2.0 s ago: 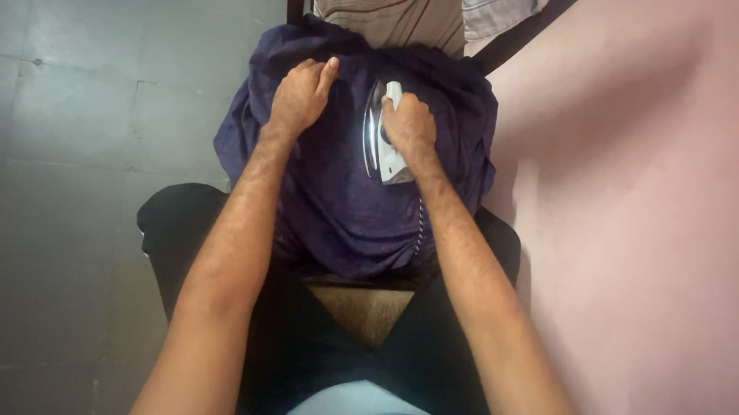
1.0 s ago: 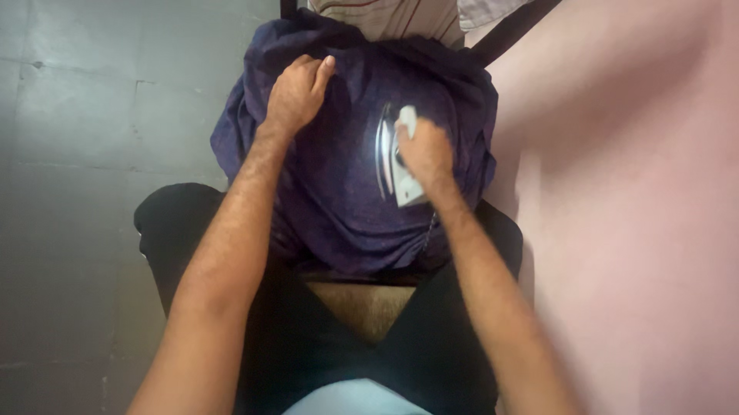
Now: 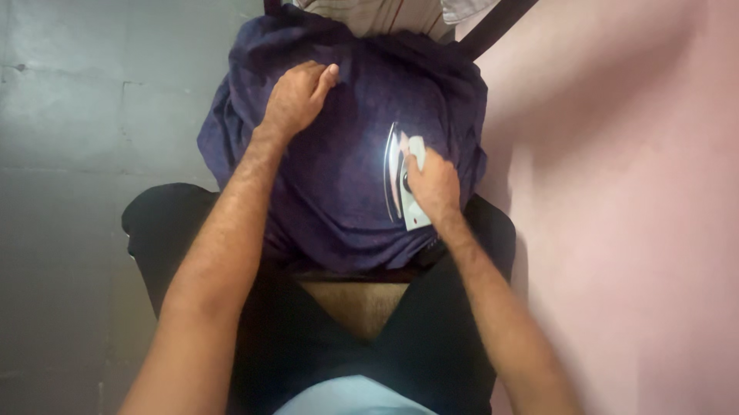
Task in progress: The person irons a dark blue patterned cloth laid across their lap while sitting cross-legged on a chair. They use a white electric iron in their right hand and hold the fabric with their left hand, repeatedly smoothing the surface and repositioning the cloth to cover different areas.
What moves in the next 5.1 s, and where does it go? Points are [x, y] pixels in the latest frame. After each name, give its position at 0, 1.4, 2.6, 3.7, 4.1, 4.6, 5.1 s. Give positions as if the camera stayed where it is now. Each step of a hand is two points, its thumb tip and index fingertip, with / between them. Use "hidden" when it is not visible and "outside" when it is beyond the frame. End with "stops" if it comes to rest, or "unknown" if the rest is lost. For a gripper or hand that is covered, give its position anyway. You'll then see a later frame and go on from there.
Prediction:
white electric iron: [409, 179] [424, 151] [416, 116] [386, 162] [384, 110] [384, 115] [380, 182]
right hand: [408, 155]/[418, 159] [430, 119]/[432, 133] [423, 75]/[428, 95] [379, 128]/[393, 136] [379, 69]/[392, 85] [380, 76]/[392, 91] [373, 155]/[388, 162]

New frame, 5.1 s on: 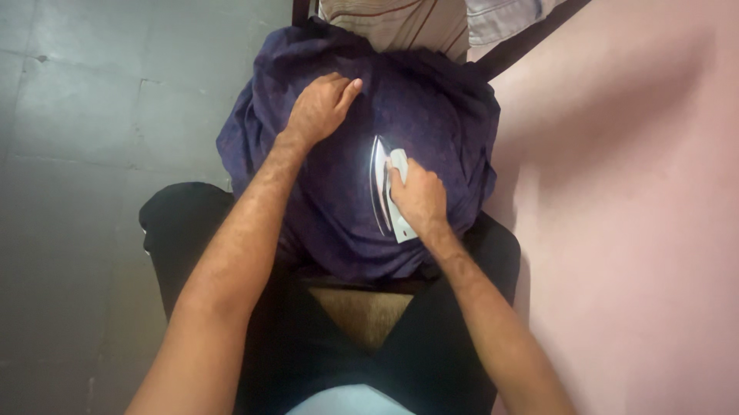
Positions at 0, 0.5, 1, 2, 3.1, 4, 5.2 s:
white electric iron: [395, 191] [394, 155] [394, 119] [388, 194] [396, 152] [399, 143] [400, 174]
right hand: [390, 165]/[403, 173] [389, 119]/[400, 128] [390, 79]/[401, 95] [380, 170]/[394, 174] [391, 117]/[402, 126] [396, 107]/[409, 117] [398, 144]/[410, 152]

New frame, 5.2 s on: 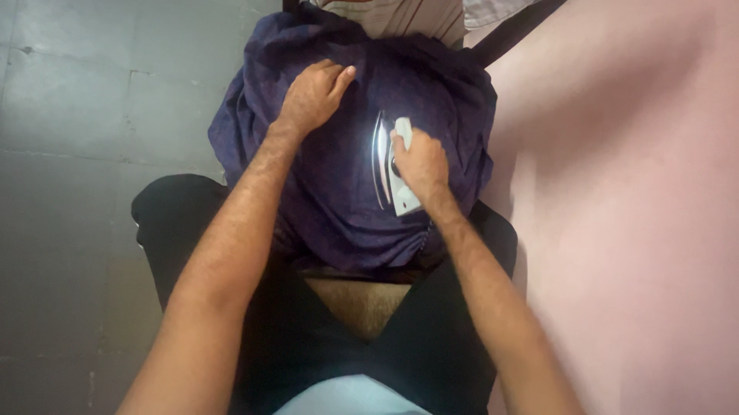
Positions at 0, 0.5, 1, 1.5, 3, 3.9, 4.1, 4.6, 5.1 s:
white electric iron: [397, 165] [404, 108] [397, 143] [395, 159] [383, 179] [377, 134] [362, 166] [365, 175] [393, 112]
left hand: [352, 71]/[341, 83] [352, 71]/[342, 82] [352, 70]/[343, 82] [353, 72]/[343, 82] [353, 72]/[344, 81] [345, 65]/[345, 60] [339, 68]/[341, 60] [337, 86]/[337, 58] [317, 76]/[323, 57]
right hand: [395, 134]/[407, 142] [403, 68]/[411, 88] [394, 109]/[406, 119] [390, 126]/[401, 133] [373, 154]/[388, 158] [366, 103]/[380, 108] [350, 142]/[366, 144] [356, 151]/[371, 152] [387, 75]/[400, 91]

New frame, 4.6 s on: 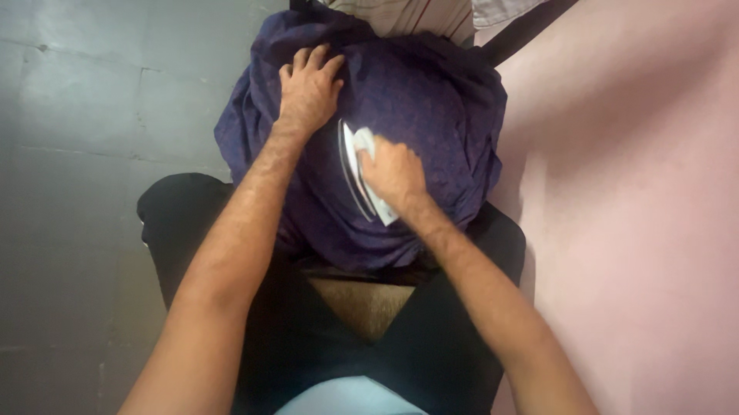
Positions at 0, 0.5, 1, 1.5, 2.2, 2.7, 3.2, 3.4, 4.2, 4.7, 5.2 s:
white electric iron: [367, 173] [397, 111] [345, 172] [360, 137] [450, 138] [412, 177] [387, 196] [397, 182] [395, 200] [410, 171] [397, 189]
left hand: [340, 84]/[341, 56] [320, 74]/[326, 55] [329, 52]/[339, 41] [328, 44]/[333, 56] [331, 48]/[329, 50] [331, 47]/[329, 49] [369, 91]/[369, 76] [364, 101]/[365, 74] [362, 98]/[362, 68] stops
right hand: [359, 149]/[374, 150] [391, 73]/[403, 89] [329, 155]/[344, 156] [346, 105]/[360, 111] [458, 97]/[460, 117] [405, 156]/[411, 157] [364, 195]/[391, 193] [376, 173]/[399, 169] [374, 210]/[389, 200] [396, 145]/[414, 152] [375, 182]/[394, 177]

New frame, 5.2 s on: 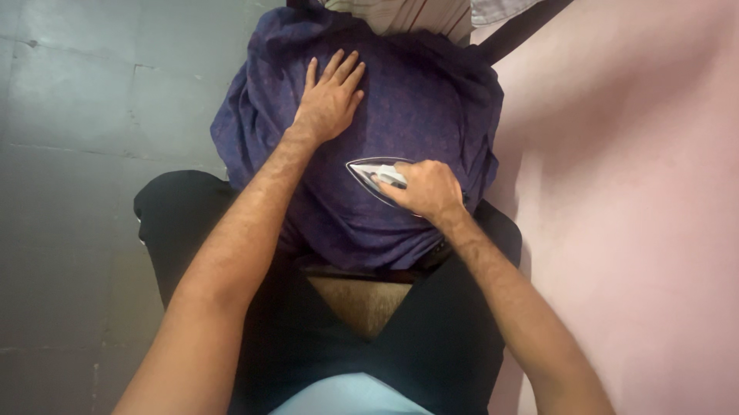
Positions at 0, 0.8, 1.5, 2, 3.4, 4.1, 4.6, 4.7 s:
white electric iron: [395, 184] [401, 172] [400, 173] [399, 174] [398, 167] [403, 154] [413, 140] [413, 139]
right hand: [373, 178]/[392, 173] [384, 153]/[403, 155] [385, 153]/[408, 160] [382, 157]/[406, 161] [383, 147]/[408, 150] [384, 137]/[398, 133] [398, 108]/[422, 116] [399, 108]/[419, 116]

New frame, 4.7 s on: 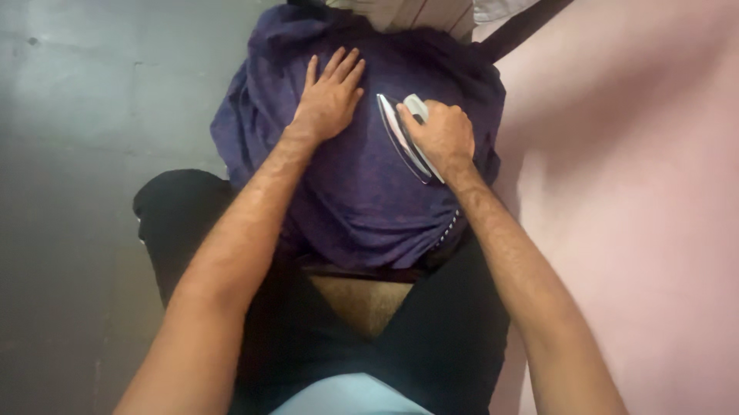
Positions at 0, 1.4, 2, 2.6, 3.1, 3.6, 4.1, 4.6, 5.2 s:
white electric iron: [413, 138] [408, 101] [404, 101] [397, 100] [398, 116] [391, 97] [375, 130] [390, 145] [371, 102]
left hand: [359, 93]/[361, 60] [344, 73]/[344, 63] [340, 72]/[340, 63] [331, 64]/[333, 55] [331, 62]/[333, 57] [329, 59]/[330, 55] [327, 56]/[330, 53] [324, 58]/[330, 53] [312, 56]/[323, 44]
right hand: [400, 107]/[420, 115] [397, 60]/[420, 65] [388, 63]/[412, 65] [381, 63]/[402, 64] [379, 91]/[400, 92] [371, 62]/[394, 62] [345, 127]/[367, 113] [362, 128]/[389, 126] [339, 79]/[361, 73]

